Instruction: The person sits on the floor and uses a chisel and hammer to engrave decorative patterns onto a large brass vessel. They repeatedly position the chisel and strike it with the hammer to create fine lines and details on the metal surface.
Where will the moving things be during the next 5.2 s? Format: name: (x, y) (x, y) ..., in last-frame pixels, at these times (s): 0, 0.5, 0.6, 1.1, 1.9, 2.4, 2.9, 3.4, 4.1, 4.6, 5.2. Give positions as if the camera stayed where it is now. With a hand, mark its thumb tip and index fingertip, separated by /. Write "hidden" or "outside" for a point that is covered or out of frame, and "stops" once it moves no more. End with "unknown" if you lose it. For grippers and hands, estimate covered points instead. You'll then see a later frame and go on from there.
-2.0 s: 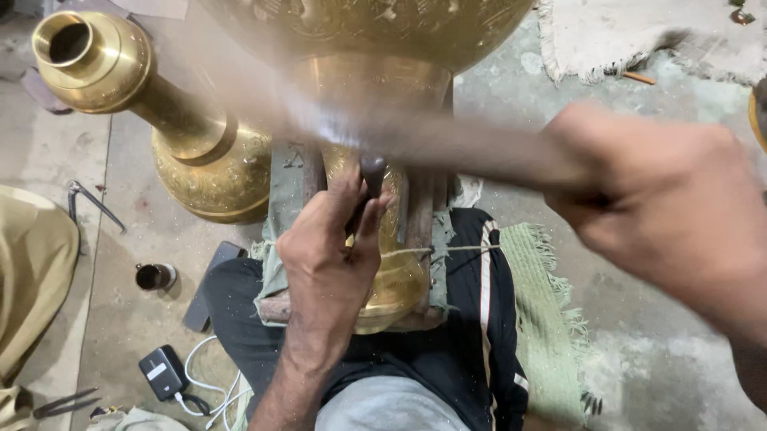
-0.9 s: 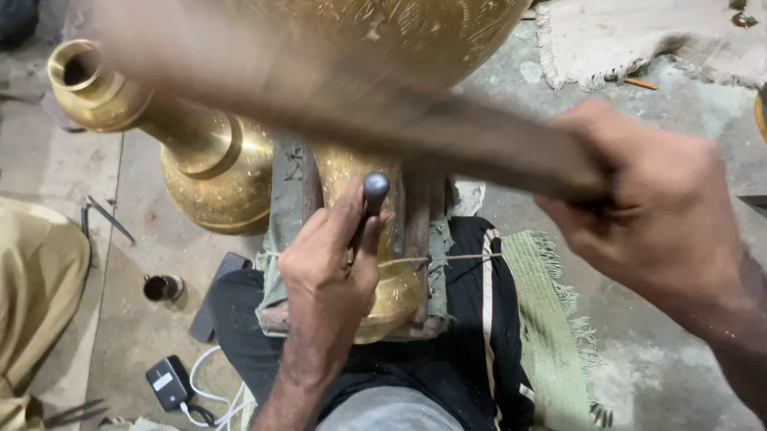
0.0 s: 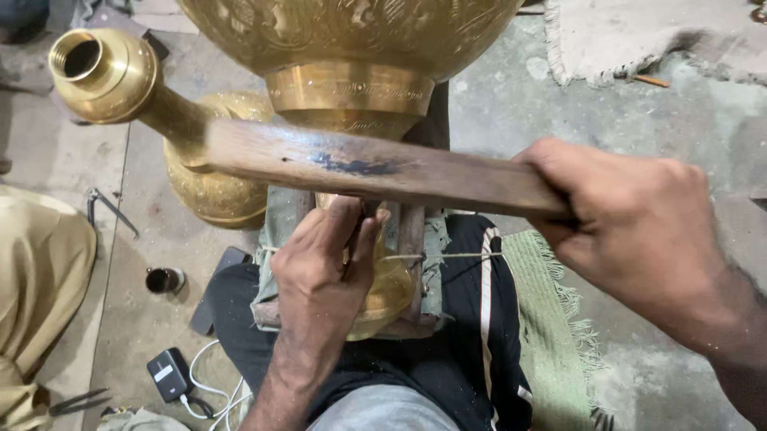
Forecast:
flat wooden hammer stick: (395, 171) (420, 164) (515, 94) (591, 93) (445, 150) (440, 157) (450, 121) (479, 100) (707, 23) outside outside
dark steel chisel: (363, 220) (376, 214) (391, 195) (394, 188) (392, 194) (386, 198) (390, 190) (389, 190) (254, 217) (332, 211) (318, 194)
large engraved brass vessel: (351, 86) (351, 86) (351, 86) (351, 86) (351, 86) (351, 86) (351, 86) (351, 86) (351, 86) (373, 30) (361, 31)
left hand: (375, 218)/(364, 194) (384, 215)/(377, 180) (386, 214)/(378, 176) (386, 212)/(379, 167) (391, 214)/(382, 169) (383, 216)/(381, 173) (378, 214)/(376, 171) (374, 224)/(373, 176) (278, 215)/(258, 198) (353, 212)/(330, 196) (338, 202)/(322, 180)
right hand: (536, 195)/(549, 180) (539, 197)/(551, 172) (547, 202)/(559, 172) (557, 198)/(569, 168) (558, 193)/(565, 174) (545, 194)/(548, 174) (529, 190)/(535, 180) (517, 186)/(522, 180) (587, 107)/(600, 83) outside outside

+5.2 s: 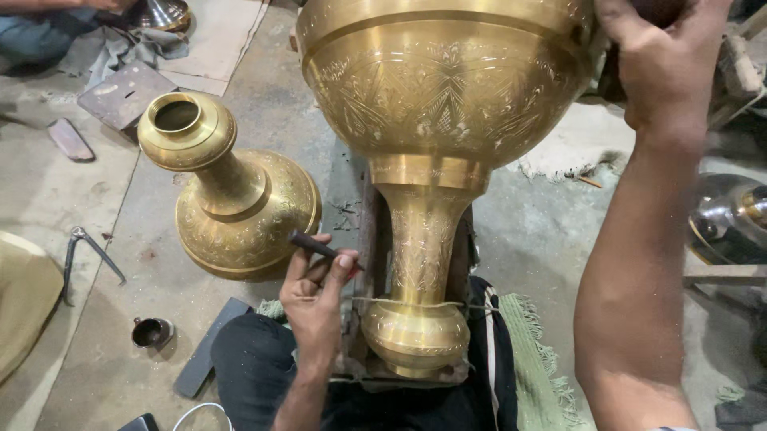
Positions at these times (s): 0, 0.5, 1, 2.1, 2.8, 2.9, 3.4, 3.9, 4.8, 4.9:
flat wooden hammer stick: (647, 18) (594, 71) (723, 75) (617, 116) (500, 168) (557, 118) (550, 117) (543, 119) (445, 195) (545, 125)
dark steel chisel: (325, 250) (337, 257) (388, 214) (435, 217) (434, 216) (432, 216) (430, 217) (428, 224) (424, 240) (425, 240)
large engraved brass vessel: (434, 132) (434, 135) (432, 149) stops
left hand: (345, 259)/(328, 237) (356, 260)/(337, 241) (400, 235)/(388, 199) (436, 244)/(435, 193) (431, 242)/(433, 198) (437, 244)/(431, 198) (434, 246)/(427, 200) (432, 250)/(424, 202) (424, 252)/(417, 218) (433, 256)/(416, 216)
right hand: (604, 10)/outside (585, 0)/(595, 19) (686, 74)/(699, 66) (617, 205)/(626, 186) (600, 212)/(599, 189) (595, 215)/(599, 194) (578, 202)/(585, 182) (571, 206)/(575, 184) (564, 202)/(572, 193) (565, 190)/(572, 178)

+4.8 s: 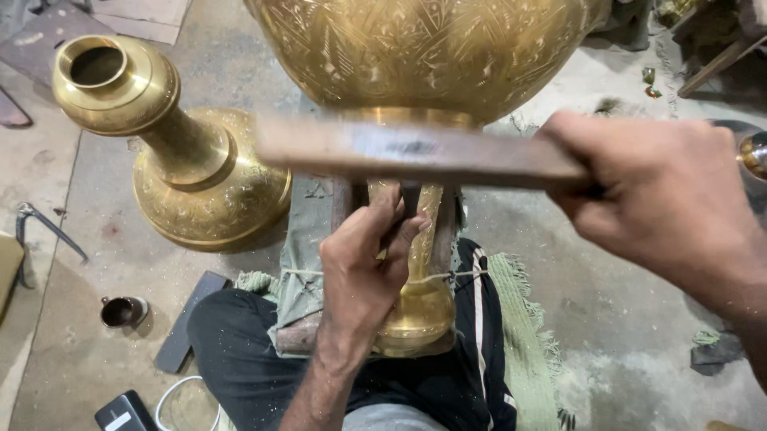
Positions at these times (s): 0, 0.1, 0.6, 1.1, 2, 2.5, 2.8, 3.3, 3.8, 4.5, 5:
flat wooden hammer stick: (431, 153) (543, 69) (500, 77) (653, 76) (443, 96) (422, 153) (415, 171) (405, 177) (405, 176) (407, 149) (397, 184)
dark steel chisel: (409, 204) (410, 203) (397, 195) (393, 196) (390, 193) (390, 202) (386, 211) (383, 217) (379, 218) (370, 213) (367, 221)
left hand: (410, 217)/(401, 180) (419, 221)/(400, 178) (412, 219)/(392, 172) (408, 217)/(391, 175) (397, 212)/(383, 175) (398, 217)/(379, 181) (397, 221)/(380, 191) (394, 225)/(378, 196) (392, 229)/(375, 192) (384, 228)/(360, 188) (379, 230)/(362, 198)
right hand: (560, 158)/(569, 147) (563, 145)/(571, 131) (572, 174)/(582, 139) (584, 124)/(603, 107) (557, 167)/(566, 151) (541, 180)/(554, 157) (545, 189)/(556, 172) (534, 194)/(547, 174) (533, 199)/(540, 173) (532, 199)/(545, 173) (511, 200)/(523, 180)

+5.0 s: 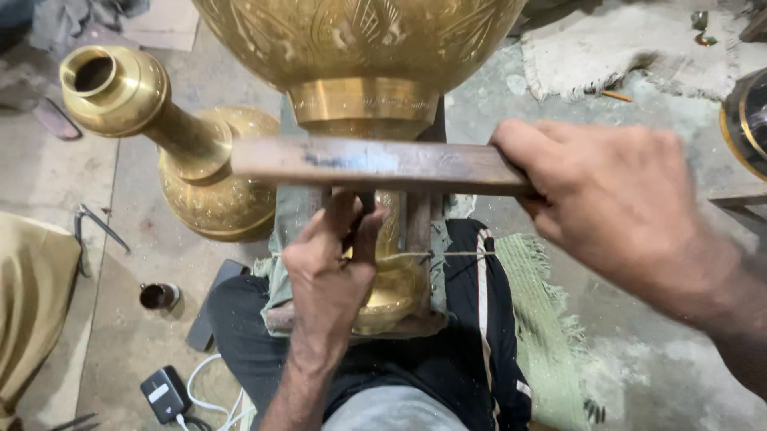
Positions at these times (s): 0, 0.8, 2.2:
flat wooden hammer stick: (389, 165) (368, 168) (388, 179)
right hand: (512, 173)/(524, 151) (510, 169)/(516, 150) (514, 193)/(527, 171)

